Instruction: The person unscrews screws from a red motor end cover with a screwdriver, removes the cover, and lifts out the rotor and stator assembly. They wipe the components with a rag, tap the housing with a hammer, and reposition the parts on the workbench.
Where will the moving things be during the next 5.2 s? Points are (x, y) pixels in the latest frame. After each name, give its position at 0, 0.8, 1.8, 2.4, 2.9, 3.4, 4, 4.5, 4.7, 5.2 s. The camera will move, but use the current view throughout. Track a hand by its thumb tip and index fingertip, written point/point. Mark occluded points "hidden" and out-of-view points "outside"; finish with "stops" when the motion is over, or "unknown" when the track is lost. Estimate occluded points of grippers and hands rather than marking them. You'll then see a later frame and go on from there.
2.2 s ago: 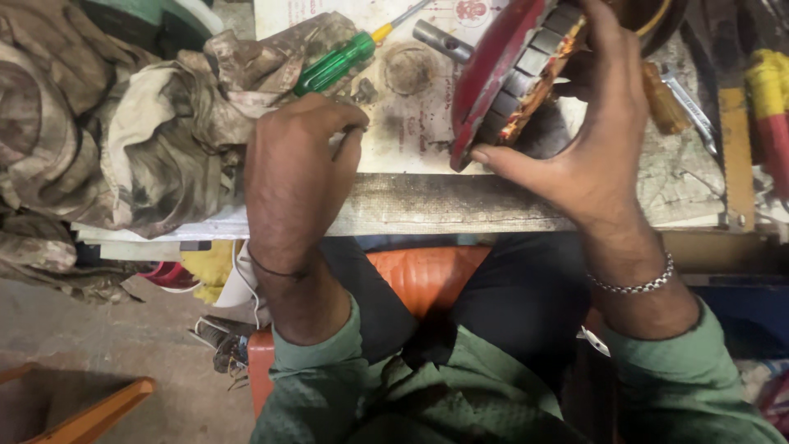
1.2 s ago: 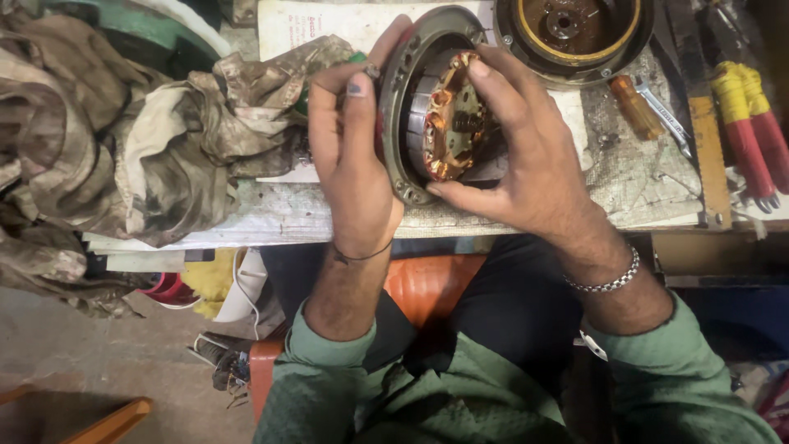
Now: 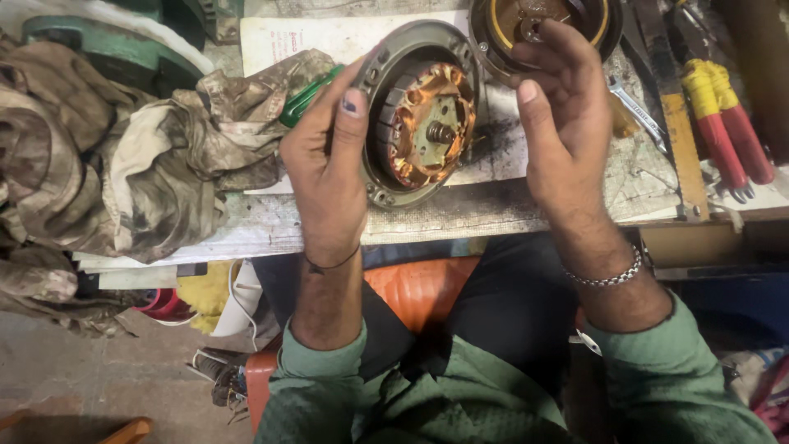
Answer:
red motor end cover with copper-wound stator: (419, 115) (411, 114) (398, 108) (303, 97) (327, 91) (335, 91) (333, 93) (336, 93) (339, 96) (347, 96)
small metal coil spring: (439, 132) (431, 128) (419, 126) (326, 107) (356, 107) (367, 107) (364, 107) (367, 108) (369, 109) (375, 110)
left hand: (353, 96)/(368, 66) (337, 94)/(352, 71) (301, 111)/(317, 82) (173, 127)/(204, 84) (224, 121)/(244, 88) (249, 117)/(252, 93) (250, 111)/(258, 84) (258, 107)/(265, 85) (262, 107)/(267, 83) (278, 104)/(283, 82)
right hand: (524, 90)/(552, 27) (479, 152)/(479, 134) (501, 120)/(513, 110) (465, 165)/(460, 146) (545, 88)/(554, 59) (489, 147)/(475, 127) (496, 146)/(488, 125) (469, 5)/(457, 17) (436, 54)/(433, 49) (436, 58)/(446, 51)

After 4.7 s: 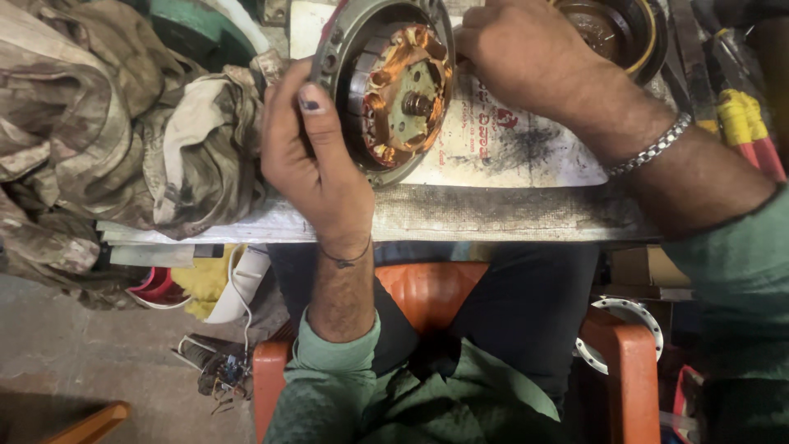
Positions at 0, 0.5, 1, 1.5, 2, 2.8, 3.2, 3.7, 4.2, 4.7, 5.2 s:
red motor end cover with copper-wound stator: (387, 89) (395, 90) (404, 93) (432, 101) (448, 101) (464, 99) (477, 102) (451, 98) (451, 98) (451, 98) (437, 100)
small metal coil spring: (415, 105) (421, 107) (429, 113) (452, 123) (460, 127) (474, 123) (482, 129) (462, 116) (462, 116) (454, 116) (448, 117)
small dark metal bearing pieces: hidden hidden hidden hidden hidden hidden hidden (571, 138) (617, 134) (668, 129) (718, 115)
left hand: (311, 92)/(315, 69) (327, 91)/(331, 69) (347, 93)/(352, 74) (380, 95)/(377, 75) (382, 95)/(383, 73) (396, 92)/(401, 70) (405, 93)/(409, 66) (357, 130)/(359, 79) (593, 193)/(636, 171) (518, 181)/(540, 146) (385, 111)/(361, 50)

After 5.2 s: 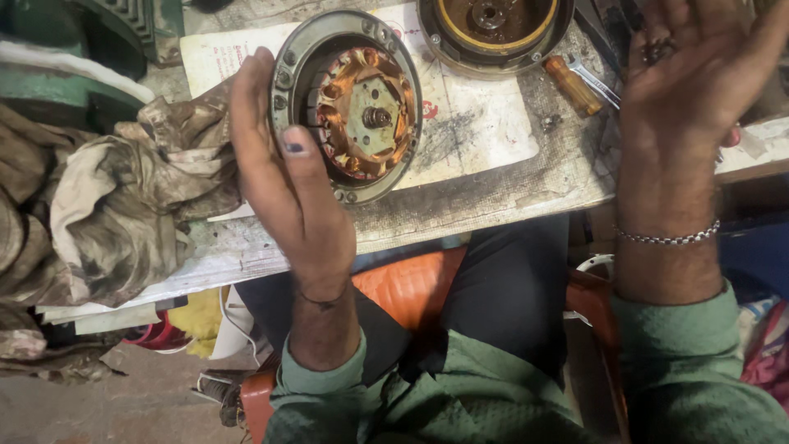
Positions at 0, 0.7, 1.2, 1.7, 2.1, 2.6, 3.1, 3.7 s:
red motor end cover with copper-wound stator: (348, 107) (350, 107) (383, 106) (402, 109) (404, 107) (402, 108) (406, 107) (409, 104)
small metal coil spring: (375, 117) (380, 115) (424, 113) (449, 117) (451, 117) (455, 115) hidden hidden
left hand: (287, 134)/(253, 75) (273, 123)/(243, 87) (357, 144)/(320, 93) (405, 160)/(363, 112) (407, 162)/(363, 113) (403, 162)/(357, 112) (403, 156)/(364, 103) (405, 149)/(371, 92)
right hand: (787, 25)/outside (615, 54)/(620, 50) (479, 140)/(489, 91) (459, 141)/(462, 91) (454, 137)/(456, 106) (464, 133)/(468, 99) (616, 59)/(629, 33) (634, 71)/(651, 35)

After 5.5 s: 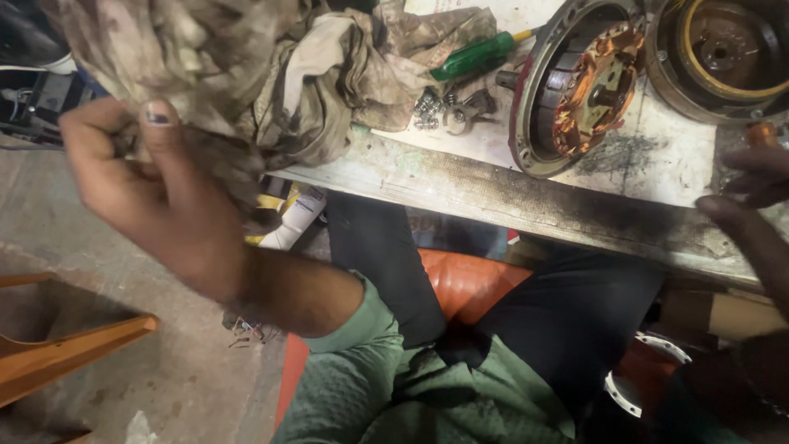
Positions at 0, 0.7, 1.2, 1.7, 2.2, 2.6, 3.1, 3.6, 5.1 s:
red motor end cover with copper-wound stator: (577, 86) (577, 86) (577, 86) (577, 86) (577, 86) (567, 62) (605, 91) (588, 86) (611, 96)
stained beige shirt rag: (197, 80) (283, 67) (286, 66) (257, 77) (262, 78) (255, 77) (256, 83) (253, 79) (246, 85)
left hand: (157, 106)/(146, 118) (348, 141)/(337, 77) (357, 122)/(314, 121) (612, 184)/(638, 151) (599, 168)/(584, 128) (530, 109)/(509, 30) (562, 151)/(554, 67) (528, 181)/(588, 71) (557, 174)/(581, 115)
right hand: (671, 276)/(705, 188) (457, 230)/(472, 213) (720, 163)/(701, 142) (665, 151)/(642, 163) (588, 148)/(635, 129) (606, 140)/(610, 118) (607, 162)/(617, 151) (600, 169)/(606, 157) (646, 199)/(664, 187)

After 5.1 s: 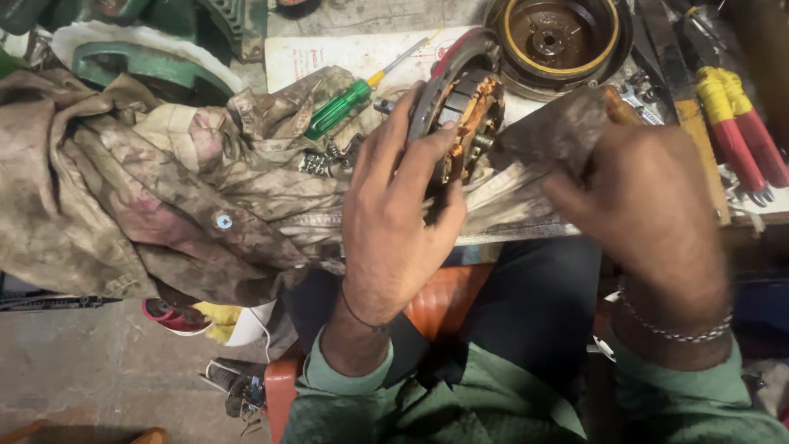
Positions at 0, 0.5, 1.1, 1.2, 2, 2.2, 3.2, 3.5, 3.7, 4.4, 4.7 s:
left hand: (456, 182)/(448, 129) (452, 188)/(442, 134) (461, 195)/(457, 124) (459, 200)/(466, 117) (456, 184)/(485, 119) (459, 197)/(480, 110) (457, 203)/(463, 102) (464, 201)/(466, 101) (460, 194)/(470, 103) stops
right hand: (551, 174)/(564, 158) (502, 173)/(489, 145) (479, 157)/(493, 132) (479, 158)/(492, 141) (493, 140)/(504, 158) (495, 167)/(508, 151) (498, 168)/(482, 155) (481, 180)/(492, 158) (487, 158)/(503, 144) (488, 159)/(503, 145) (480, 157)/(498, 143)

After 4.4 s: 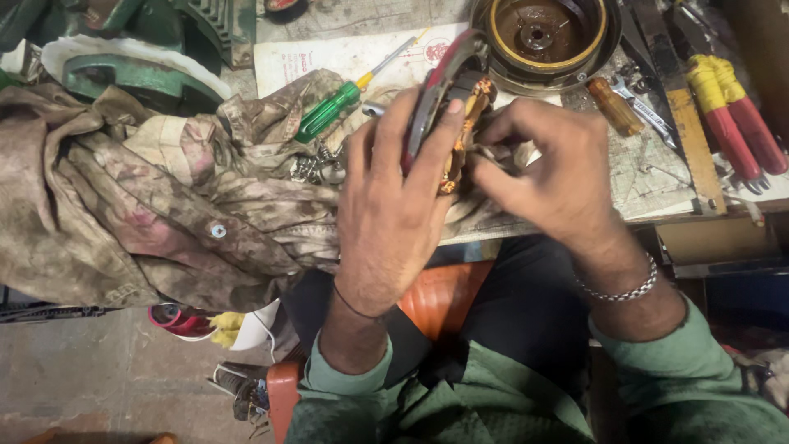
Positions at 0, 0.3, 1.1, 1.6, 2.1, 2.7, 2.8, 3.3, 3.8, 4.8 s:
red motor end cover with copper-wound stator: (449, 109) (448, 107) (463, 109) (466, 110) (455, 108) (458, 107) (458, 107) (449, 105) (447, 102) (427, 104)
left hand: (449, 192)/(458, 106) (451, 191)/(460, 107) (445, 176)/(471, 113) (446, 180)/(477, 114) (463, 201)/(454, 117) (475, 202)/(449, 104) (476, 203)/(451, 102) (475, 206)/(459, 105) (466, 198)/(459, 103) (439, 191)/(421, 95)
right hand: (481, 155)/(495, 141) (473, 154)/(490, 139) (511, 167)/(534, 140) (493, 169)/(518, 156) (533, 150)/(557, 141) (571, 133)/(579, 100) (572, 132)/(577, 94) (556, 152)/(524, 120) (522, 169)/(491, 130) (494, 163)/(463, 108)

